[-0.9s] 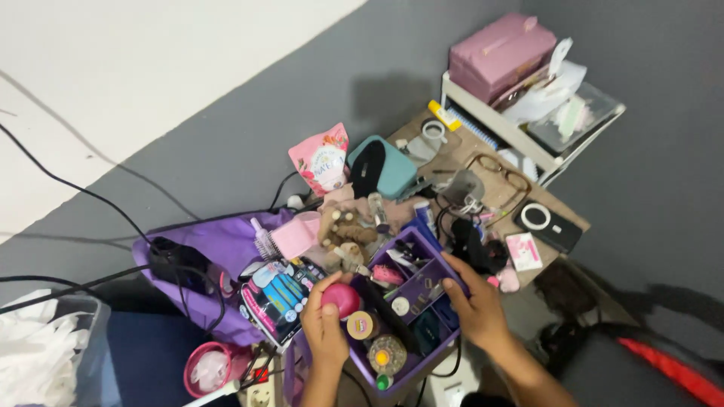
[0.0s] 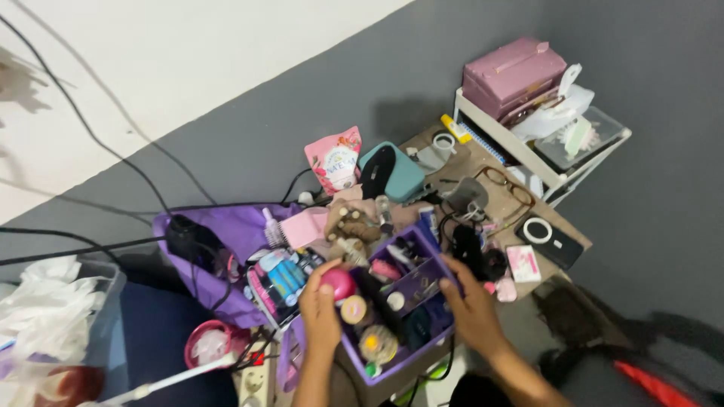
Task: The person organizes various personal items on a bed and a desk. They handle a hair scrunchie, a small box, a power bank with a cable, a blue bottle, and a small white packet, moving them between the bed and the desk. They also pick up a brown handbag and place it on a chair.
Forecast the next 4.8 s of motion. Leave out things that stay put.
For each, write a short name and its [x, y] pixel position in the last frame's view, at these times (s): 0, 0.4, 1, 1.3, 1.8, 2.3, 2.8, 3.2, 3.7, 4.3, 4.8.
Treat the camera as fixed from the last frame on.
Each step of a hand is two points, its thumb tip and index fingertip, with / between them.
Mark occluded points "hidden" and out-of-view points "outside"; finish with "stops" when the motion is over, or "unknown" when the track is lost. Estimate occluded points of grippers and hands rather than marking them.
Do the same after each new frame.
white sock: [431, 158] [431, 158] [419, 172] [409, 141] [394, 155] [496, 161] [476, 191] [322, 322] hidden hidden hidden
black sock: [377, 171] [377, 171] [377, 171] [377, 171] [366, 161] [466, 189] [436, 188] hidden hidden hidden hidden
black and blue sanitary pad pack: [283, 283] [283, 283] [283, 283] [283, 283] [283, 283] [283, 283] [283, 283] [283, 283] [283, 283] [271, 279] [212, 311]
small metal nail clipper: hidden hidden hidden hidden hidden hidden hidden hidden [341, 246] [325, 265] [304, 255]
left hand: [325, 285]/[339, 264] [342, 274]/[331, 250] [485, 233]/[451, 213] [468, 245]/[437, 229] [458, 248]/[431, 236] [462, 187]/[419, 169] [431, 195]/[424, 183] [347, 359]/[313, 386] [276, 306]/[261, 297] [278, 286]/[264, 279] [185, 326]/[173, 318]
right hand: [444, 282]/[441, 258] [448, 189]/[436, 192] [412, 170]/[407, 170] [401, 131]/[400, 129] [385, 143]/[371, 142] [470, 166]/[444, 160] [449, 186]/[426, 157] [417, 157]/[384, 142] [345, 247]/[324, 237] [332, 272]/[319, 253] [299, 277]/[265, 221]

